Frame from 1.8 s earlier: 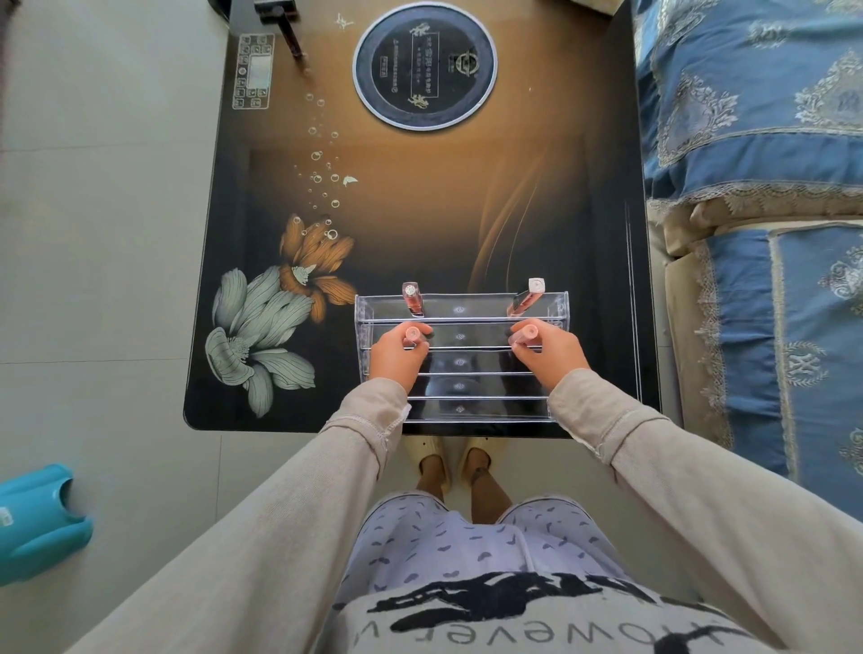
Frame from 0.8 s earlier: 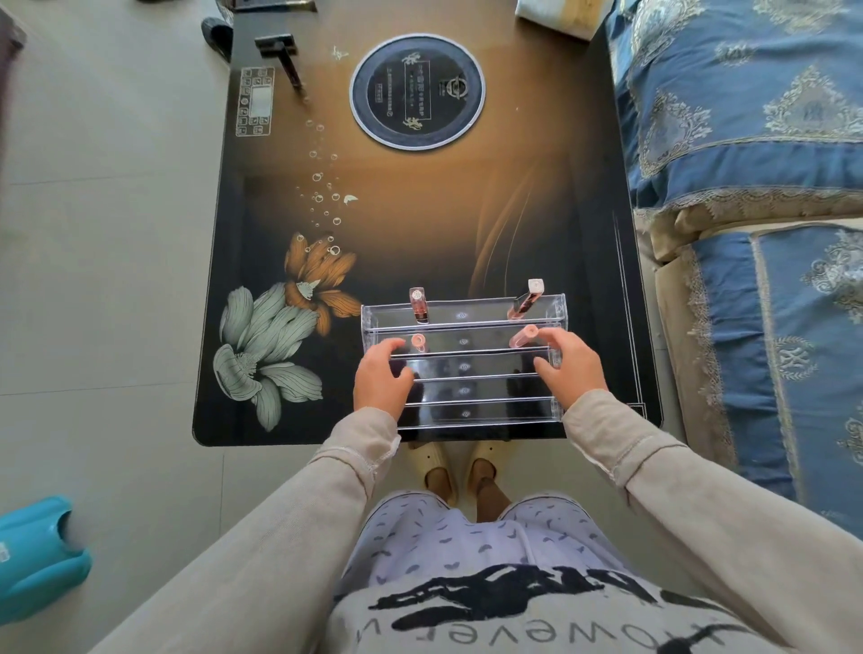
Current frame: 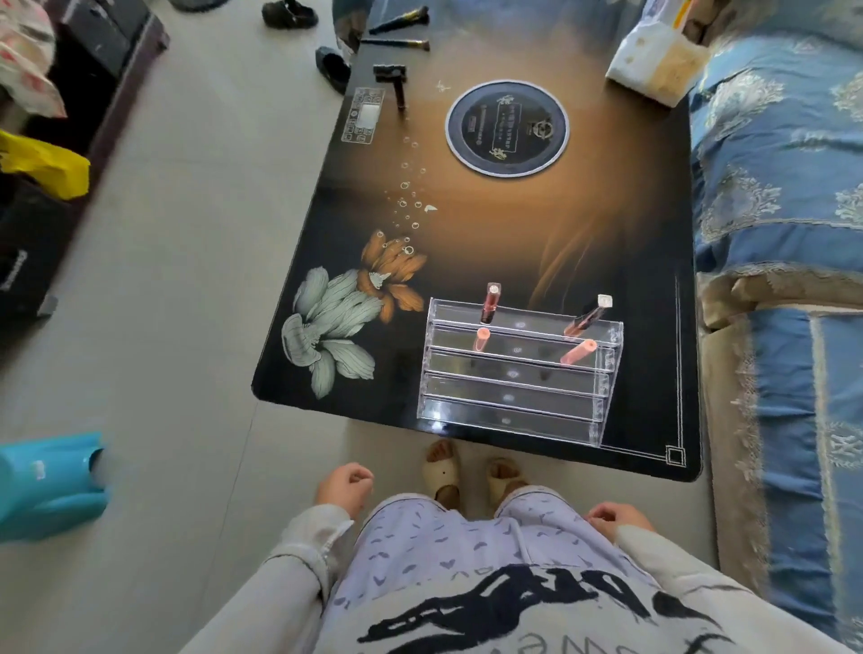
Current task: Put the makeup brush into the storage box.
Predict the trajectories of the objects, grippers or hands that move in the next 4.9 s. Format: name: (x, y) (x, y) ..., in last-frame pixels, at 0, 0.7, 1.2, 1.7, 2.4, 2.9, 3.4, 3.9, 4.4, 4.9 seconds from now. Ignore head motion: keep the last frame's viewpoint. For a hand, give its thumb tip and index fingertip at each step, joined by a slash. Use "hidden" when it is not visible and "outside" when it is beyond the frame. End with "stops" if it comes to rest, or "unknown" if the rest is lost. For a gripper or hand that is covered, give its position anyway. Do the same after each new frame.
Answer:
left hand: (361, 490)/(375, 488) outside outside outside outside/(2, 536) outside (12, 250)/(13, 243) (91, 153)/(98, 150) (186, 17)/(186, 7) (235, 17)/(233, 14)
right hand: (587, 522)/(583, 523) (465, 495)/(470, 502) (364, 534)/(368, 535) (277, 510)/(283, 509) (133, 371)/(144, 379) (137, 340)/(146, 349) (176, 239)/(186, 244) (221, 142)/(229, 150) (246, 114)/(249, 126) (304, 81)/(296, 63)

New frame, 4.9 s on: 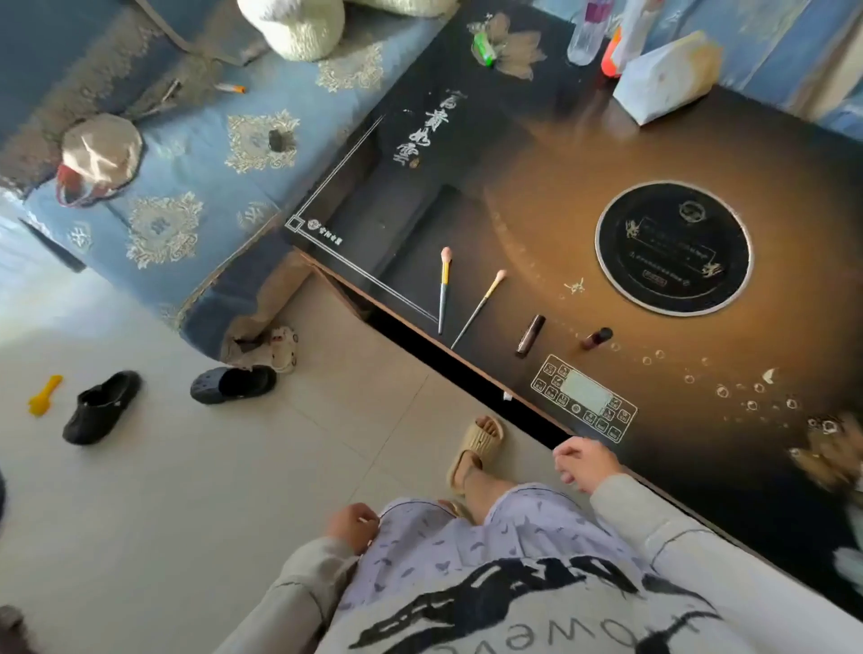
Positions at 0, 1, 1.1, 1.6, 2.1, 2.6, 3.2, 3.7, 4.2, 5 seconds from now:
black square lipstick: (530, 334) (535, 326) (535, 326) (492, 349) (411, 370) (518, 407) (637, 580) outside outside outside
black rounded lipstick: (596, 338) (596, 338) (598, 339) (595, 409) (597, 519) outside outside outside outside outside
left hand: (367, 525)/(378, 530) (544, 339)/(521, 322) (536, 334)/(524, 322) (495, 350)/(492, 343) (410, 377)/(412, 371) (516, 412)/(521, 401) (636, 591)/(637, 561) outside outside outside
right hand: (564, 462)/(556, 466) (573, 347)/(604, 336) (573, 338)/(598, 325) (573, 410)/(573, 409) (573, 519)/(575, 513) (550, 640)/(555, 637) outside outside outside outside

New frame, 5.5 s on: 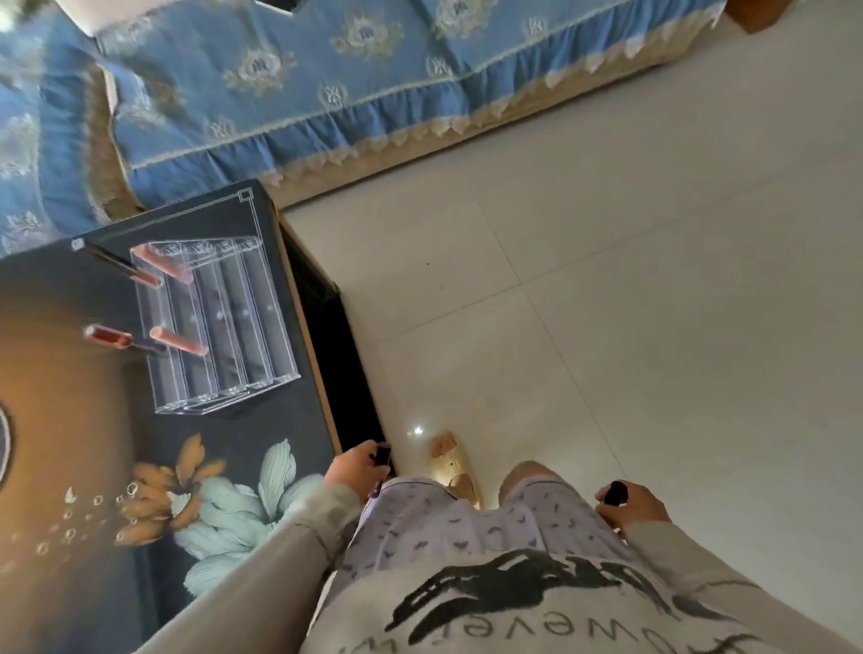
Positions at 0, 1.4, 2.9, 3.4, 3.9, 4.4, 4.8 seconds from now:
black square lipstick: (382, 457) (325, 362) (194, 338) (205, 340) stops
black rounded lipstick: (615, 495) (397, 202) (179, 249) (183, 259) stops
left hand: (381, 466)/(377, 455) (332, 362)/(326, 368) (196, 330)/(189, 344) (206, 331)/(200, 347) (210, 328)/(202, 344) (247, 357)/(245, 363) (348, 365)/(354, 359)
right hand: (600, 512)/(598, 505) (405, 214)/(405, 220) (187, 256)/(186, 260) (194, 264)/(191, 268) (195, 264)/(187, 269) (217, 238)/(200, 242) (311, 214)/(313, 220)

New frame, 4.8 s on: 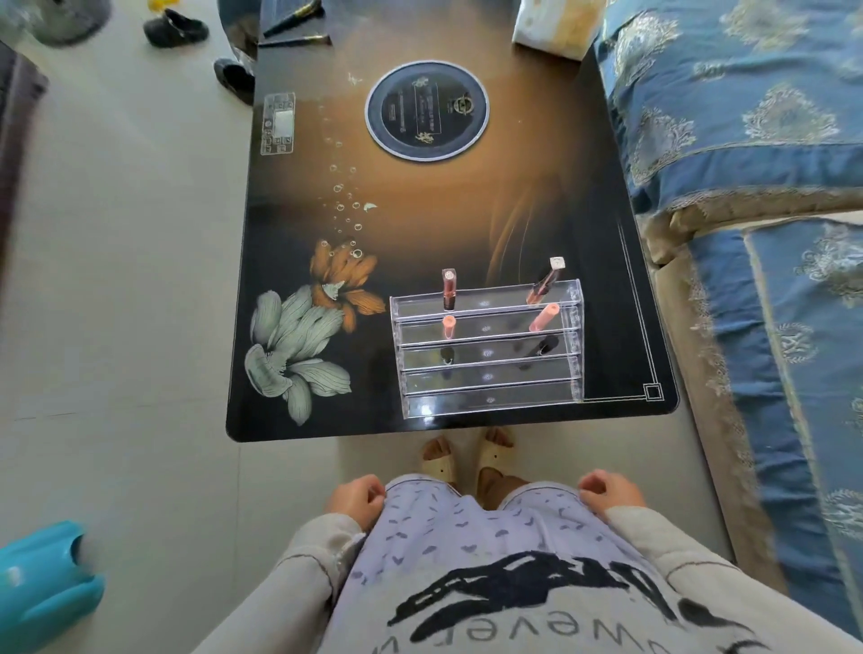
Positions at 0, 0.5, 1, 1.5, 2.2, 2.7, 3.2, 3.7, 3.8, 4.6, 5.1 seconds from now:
left hand: (376, 499)/(386, 502) (354, 530)/(365, 528) outside outside outside outside outside outside outside (17, 181)/(11, 169) (53, 44)/(49, 33)
right hand: (583, 498)/(580, 492) (576, 484)/(572, 483) (534, 469)/(530, 468) (409, 511)/(415, 510) (291, 529)/(299, 527) (139, 456)/(151, 459) (115, 395)/(130, 399) (124, 363)/(135, 372) (136, 337)/(144, 346) (166, 149)/(161, 152) (185, 115)/(189, 128)

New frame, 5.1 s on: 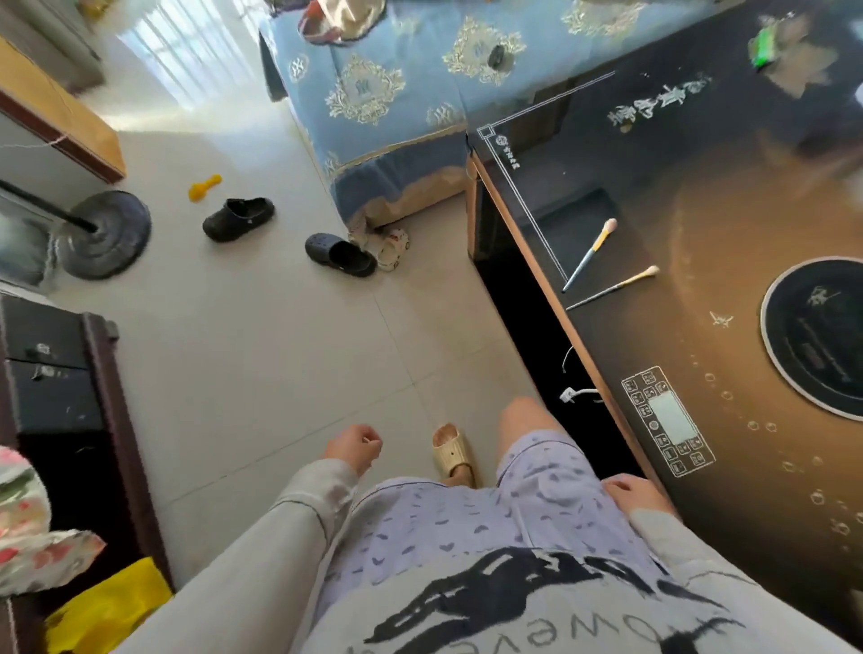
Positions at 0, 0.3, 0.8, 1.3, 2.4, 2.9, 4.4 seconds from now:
thick yellow and green makeup brush: (591, 253) (591, 253) (591, 253) (591, 253) (487, 234) (535, 264) outside
thin makeup brush: (612, 289) (612, 289) (612, 289) (612, 289) (570, 364) (529, 451) outside
left hand: (372, 447)/(382, 447) (386, 391)/(396, 390) (420, 316)/(430, 315) (557, 247)/(546, 248) (475, 232)/(472, 239) (532, 255)/(522, 264) outside
right hand: (608, 489)/(600, 494) (593, 445)/(584, 453) (609, 356)/(602, 350) (597, 307)/(630, 313) (553, 374)/(556, 373) (506, 454)/(510, 451) outside

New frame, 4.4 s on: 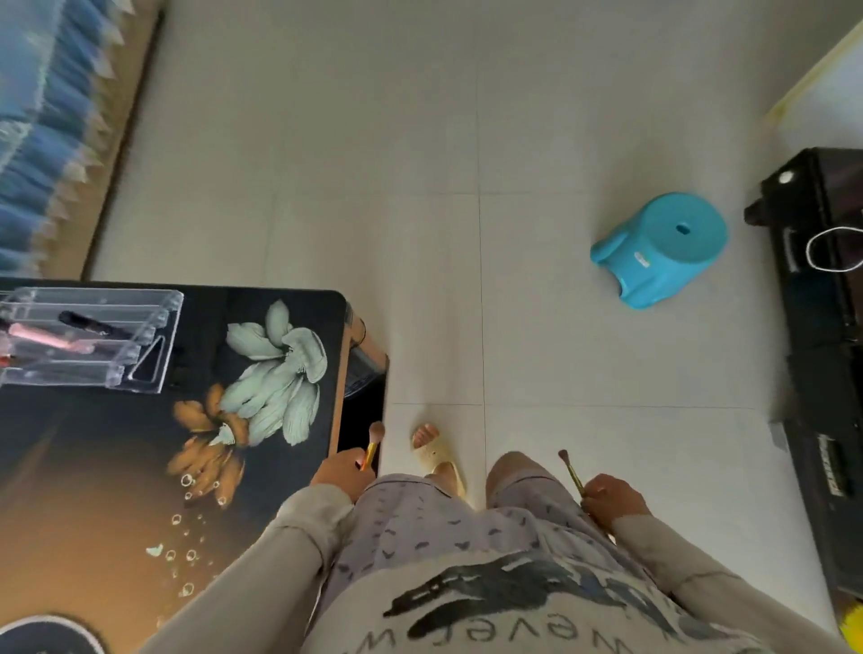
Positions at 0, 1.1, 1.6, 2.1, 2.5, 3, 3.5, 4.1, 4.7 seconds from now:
thick yellow and green makeup brush: (369, 456) (398, 295) (286, 222) (247, 215) (232, 203) (127, 239) (125, 249) (154, 212) (134, 228)
thin makeup brush: (577, 483) (533, 187) (434, 124) (298, 84) (218, 70) (135, 102) (52, 161) outside (48, 299)
left hand: (361, 468)/(362, 479) (402, 306)/(405, 312) (292, 240)/(294, 231) (261, 229)/(258, 216) (249, 210)/(245, 194) (154, 244)/(139, 231) (150, 246)/(134, 232) (156, 200)/(158, 206) (139, 221)/(134, 221)
right hand: (587, 502)/(584, 498) (531, 187)/(527, 184) (443, 120)/(444, 127) (308, 81)/(302, 76) (210, 68)/(214, 75) (141, 93)/(143, 94) (51, 145)/(58, 151) outside (15, 294)/(34, 300)

